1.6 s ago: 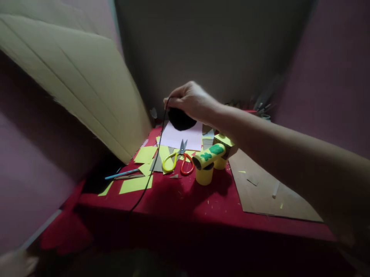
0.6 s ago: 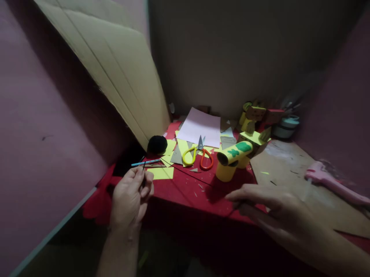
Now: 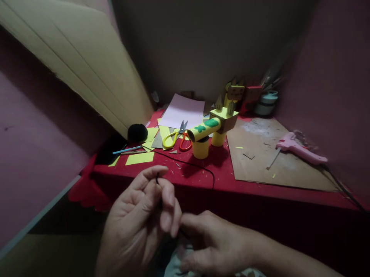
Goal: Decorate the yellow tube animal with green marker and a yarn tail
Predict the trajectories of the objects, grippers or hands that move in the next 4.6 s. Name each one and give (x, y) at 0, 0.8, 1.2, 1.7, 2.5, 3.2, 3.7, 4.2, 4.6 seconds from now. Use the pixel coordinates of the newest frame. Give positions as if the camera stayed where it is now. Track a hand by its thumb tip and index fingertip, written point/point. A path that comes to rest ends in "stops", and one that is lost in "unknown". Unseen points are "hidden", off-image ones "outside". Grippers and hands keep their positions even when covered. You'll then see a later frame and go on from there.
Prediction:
black yarn strand: (212, 178) (214, 185) (220, 186) (194, 172) (189, 165) (186, 164) (185, 169) (214, 165) (216, 160)
left hand: (165, 182)/(162, 172) (217, 190)/(216, 199) (216, 204)/(214, 201) (177, 184)/(171, 169) (164, 172)/(168, 169) (163, 168)/(160, 165) (160, 170)/(156, 169) (220, 167)/(218, 161) (216, 162)/(215, 170)
right hand: (188, 264)/(173, 238) (223, 199)/(216, 175) (235, 172)/(234, 179) (219, 165)/(218, 171) (218, 159)/(215, 163) (218, 159)/(213, 162) (220, 162)/(214, 166) (217, 161)/(214, 167) (223, 156)/(219, 155)

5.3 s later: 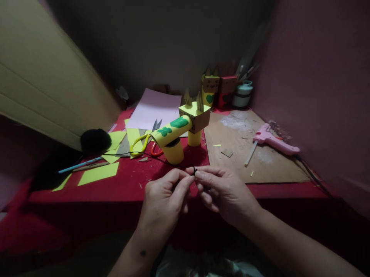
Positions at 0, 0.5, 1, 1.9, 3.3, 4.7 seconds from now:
black yarn strand: (194, 171) (194, 175) (183, 168) (178, 158) (160, 160) (89, 193)
left hand: (193, 177)/(193, 188) (188, 183)/(192, 187) (161, 178)/(163, 178) (150, 157)/(155, 156) (136, 173)/(142, 171) (31, 193)/(45, 187)
right hand: (194, 171)/(189, 171) (201, 160)/(201, 164) (208, 144)/(208, 148) (210, 156)/(209, 154) (190, 138)/(195, 138) (129, 167)/(127, 166)

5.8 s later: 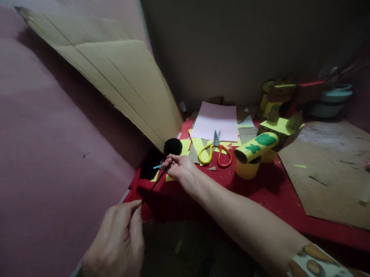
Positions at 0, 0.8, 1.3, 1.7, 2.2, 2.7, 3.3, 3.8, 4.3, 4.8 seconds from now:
black yarn strand: (155, 184) (170, 195) (185, 171) (216, 190) (230, 185) (232, 176) (234, 172) (232, 172) (231, 176) (225, 179)
left hand: (139, 210)/(144, 202) (157, 219)/(162, 218) (172, 175)/(176, 178) (196, 183)/(200, 186) (203, 182)/(205, 183) (203, 171)/(205, 172) (206, 168)/(207, 170) (206, 170)/(207, 171) (204, 173)/(205, 174) (199, 173)/(202, 176)

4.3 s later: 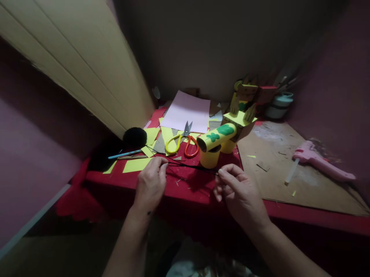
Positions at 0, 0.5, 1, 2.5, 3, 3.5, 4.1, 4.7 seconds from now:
black yarn strand: (192, 167) (186, 169) (186, 176) (186, 174) (185, 174) (180, 169) (184, 170) (181, 170)
left hand: (166, 164)/(168, 165) (161, 164)/(164, 168) (160, 169)/(162, 174) (157, 169)/(159, 173) (160, 164)/(161, 165) (163, 160)/(166, 164) (165, 157)/(166, 161) (159, 157)/(165, 158)
right hand: (217, 169)/(222, 175) (211, 176)/(215, 173) (215, 176)/(217, 172) (219, 175)/(218, 178) (217, 179)/(216, 184) (199, 180)/(198, 179) (210, 183)/(206, 186) (210, 182)/(206, 186)

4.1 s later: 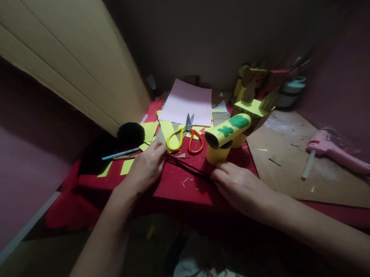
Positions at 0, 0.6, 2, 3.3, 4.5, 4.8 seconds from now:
black yarn strand: (189, 168) (186, 168) (176, 166) (160, 164) (170, 176) (171, 170)
left hand: (167, 154)/(168, 159) (161, 156)/(166, 155) (172, 162)/(170, 167) (162, 169)/(167, 148) (191, 137)/(186, 133) (193, 138)/(187, 129)
right hand: (219, 181)/(214, 184) (219, 180)/(214, 185) (185, 174)/(177, 165) (165, 164)/(166, 165) (173, 169)/(170, 169) (172, 169)/(173, 169)

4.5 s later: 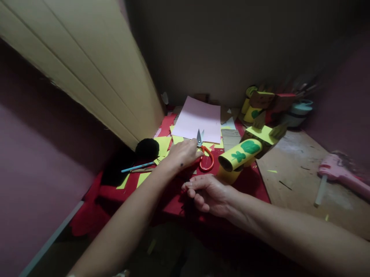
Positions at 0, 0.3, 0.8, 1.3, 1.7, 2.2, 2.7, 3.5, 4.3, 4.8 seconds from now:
black yarn strand: (184, 192) (186, 187) (183, 180) (185, 181) (186, 180) (187, 181) (190, 183) (184, 186) (166, 165) (169, 162)
red and yellow scissors: (200, 148) (201, 144) (182, 171) (143, 229) (153, 217) (158, 210) (158, 206) (170, 185) (128, 207) (130, 204)
right hand: (187, 186)/(185, 186) (186, 185)/(188, 187) (186, 185)/(187, 186) (189, 184)/(190, 183) (193, 185)/(193, 185) (194, 188)/(194, 187) (195, 190)/(199, 190) (180, 188)/(186, 193) (176, 162)/(173, 166) (177, 157)/(174, 161)

